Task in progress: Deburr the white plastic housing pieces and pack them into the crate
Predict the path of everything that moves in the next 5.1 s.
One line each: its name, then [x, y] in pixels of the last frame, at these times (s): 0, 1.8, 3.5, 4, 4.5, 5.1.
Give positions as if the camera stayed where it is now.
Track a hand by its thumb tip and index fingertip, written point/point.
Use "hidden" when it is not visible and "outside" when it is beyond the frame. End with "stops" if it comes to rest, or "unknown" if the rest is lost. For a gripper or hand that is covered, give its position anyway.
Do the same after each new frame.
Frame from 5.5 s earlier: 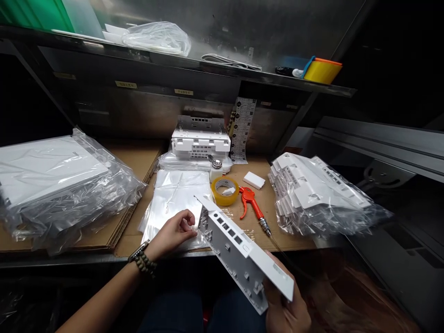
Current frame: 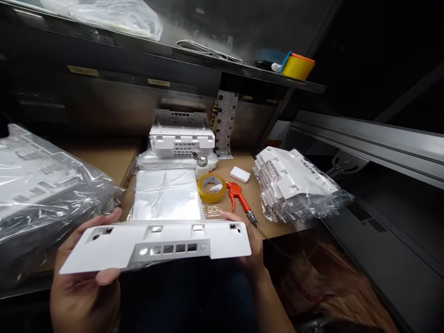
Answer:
white plastic housing panel: [158, 245] [190, 229] hidden hidden [181, 325] [180, 308]
right hand: [230, 234]/[227, 215] [253, 229]/[253, 213] unknown

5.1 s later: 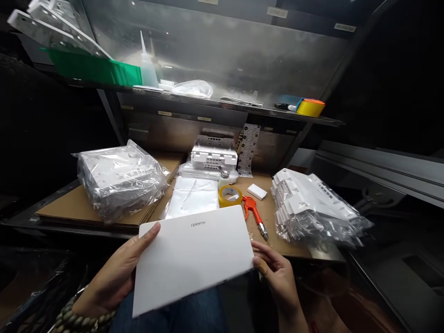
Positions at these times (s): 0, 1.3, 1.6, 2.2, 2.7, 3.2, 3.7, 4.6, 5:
white plastic housing panel: [194, 257] [152, 205] [154, 208] [161, 211] [177, 214] stops
small white wiping pad: [232, 197] hidden [233, 190] [243, 189] [225, 171] [225, 171] [188, 209] [194, 203] [219, 181]
left hand: [165, 225]/[173, 231] [148, 209]/[148, 205] [148, 213]/[148, 209] [157, 217]/[157, 212] [177, 230]/[180, 214] [176, 229]/[179, 213] [178, 231]/[183, 215] [179, 230]/[184, 215] [178, 226]/[181, 214]
right hand: [253, 257]/[249, 243] [223, 188]/[226, 187] [227, 186]/[227, 186] [239, 187]/[237, 187] [226, 171]/[225, 171] [227, 171]/[225, 173] [190, 210]/[188, 206] [196, 202]/[193, 202] [220, 180]/[218, 180]

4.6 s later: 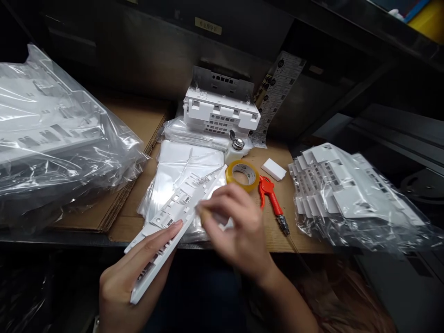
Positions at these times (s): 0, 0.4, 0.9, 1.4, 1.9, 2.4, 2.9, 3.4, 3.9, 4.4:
white plastic housing panel: [177, 227] [172, 225] [174, 216] [171, 215] [162, 214] [174, 231] [165, 233] [130, 236] [144, 251] [155, 262]
small white wiping pad: [199, 209] [242, 162] [200, 197] [189, 203] [219, 215] [159, 330] outside [242, 240] [247, 220] [235, 204]
left hand: [173, 252]/[181, 230] [171, 247]/[175, 228] [169, 244]/[169, 227] [163, 247]/[168, 227] [75, 258]/[93, 198] [126, 220]/[170, 202] [116, 221]/[156, 196] [20, 245]/[51, 208] unknown
right hand: [204, 210]/[199, 211] [243, 160]/[240, 161] [205, 199]/[201, 198] [197, 204]/[193, 203] [216, 230]/[209, 222] [167, 327]/[154, 327] outside [253, 243]/[251, 239] [253, 222]/[248, 217] [245, 206]/[241, 201]

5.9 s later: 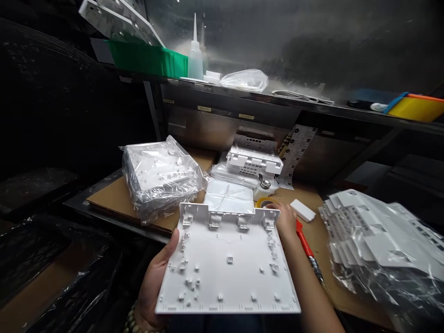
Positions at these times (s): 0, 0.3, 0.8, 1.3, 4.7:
white plastic housing panel: [228, 261] [223, 263] [217, 265] [212, 264] [258, 291]
small white wiping pad: hidden hidden [253, 207] [222, 220] [279, 215]
left hand: [181, 230]/[209, 220] [173, 229]/[202, 216] [178, 238]/[203, 225] [192, 237]/[215, 227] [226, 246]/[225, 255]
right hand: [267, 209]/[265, 209] [268, 208]/[265, 209] [255, 213]/[253, 205] [231, 225]/[226, 221] [312, 294]/[287, 281]

